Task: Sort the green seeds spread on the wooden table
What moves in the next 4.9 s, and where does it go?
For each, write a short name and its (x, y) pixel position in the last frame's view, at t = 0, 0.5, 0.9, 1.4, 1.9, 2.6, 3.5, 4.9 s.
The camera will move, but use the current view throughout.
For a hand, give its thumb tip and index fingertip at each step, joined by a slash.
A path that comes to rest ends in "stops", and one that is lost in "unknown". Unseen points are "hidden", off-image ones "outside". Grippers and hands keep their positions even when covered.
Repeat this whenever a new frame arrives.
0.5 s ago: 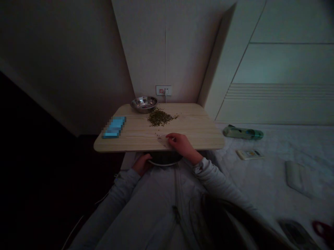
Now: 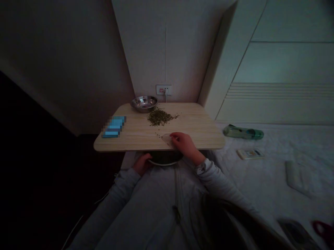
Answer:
clear plastic scraper: (167, 139) (178, 131) (184, 123) (175, 119) (167, 119) (166, 124) (173, 127) (170, 142)
right hand: (173, 139)/(169, 137) (184, 131)/(181, 130) (191, 122)/(187, 122) (183, 121)/(177, 116) (174, 120)/(168, 115) (174, 127)/(169, 124) (182, 130)/(177, 125) (178, 144)/(173, 138)

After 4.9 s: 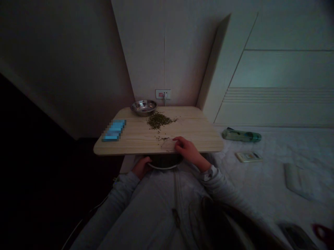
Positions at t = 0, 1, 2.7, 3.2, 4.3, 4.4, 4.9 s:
clear plastic scraper: (170, 145) (171, 135) stops
right hand: (177, 147)/(173, 141) (179, 137)/(175, 133) (179, 138)/(176, 134) stops

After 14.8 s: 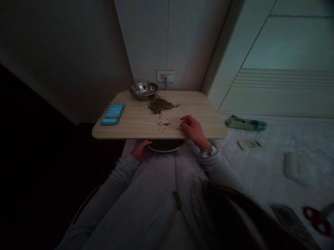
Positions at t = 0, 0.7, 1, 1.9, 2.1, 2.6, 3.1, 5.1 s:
clear plastic scraper: (176, 122) (176, 122) (176, 123) (175, 124) (175, 124) (176, 123) (167, 119) (176, 115)
right hand: (183, 125)/(180, 121) (184, 125)/(181, 121) (184, 126)/(181, 121) (184, 126)/(180, 122) (184, 126)/(180, 122) (183, 125)/(181, 121) (175, 121)/(172, 118) (183, 116)/(180, 114)

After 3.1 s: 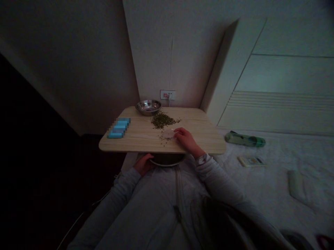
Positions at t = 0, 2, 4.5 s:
clear plastic scraper: (169, 134) (178, 130) (170, 146)
right hand: (177, 136)/(174, 133) (184, 132)/(181, 129) (177, 142)/(173, 143)

